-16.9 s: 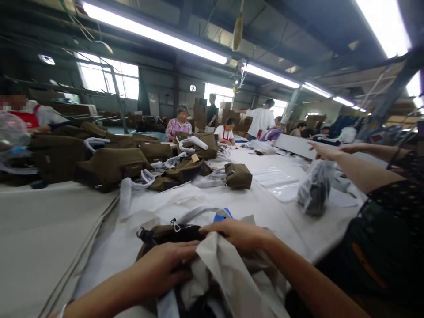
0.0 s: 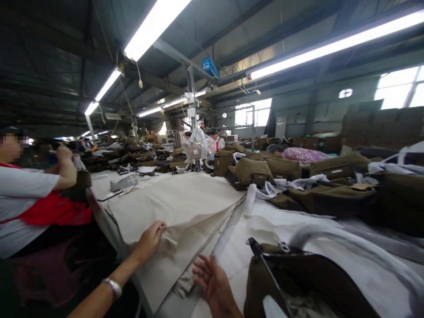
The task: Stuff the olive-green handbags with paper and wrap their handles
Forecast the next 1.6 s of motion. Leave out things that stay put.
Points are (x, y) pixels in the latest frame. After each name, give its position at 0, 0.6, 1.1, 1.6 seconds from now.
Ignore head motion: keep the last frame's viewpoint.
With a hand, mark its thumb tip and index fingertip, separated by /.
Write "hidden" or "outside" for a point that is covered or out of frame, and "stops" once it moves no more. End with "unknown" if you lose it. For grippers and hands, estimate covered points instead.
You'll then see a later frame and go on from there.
large beige paper sheet: (172, 216) (163, 239) (169, 232) (182, 233)
left hand: (168, 226)/(167, 231) (188, 256)/(192, 248) (203, 247)/(213, 240) (214, 263)/(217, 252)

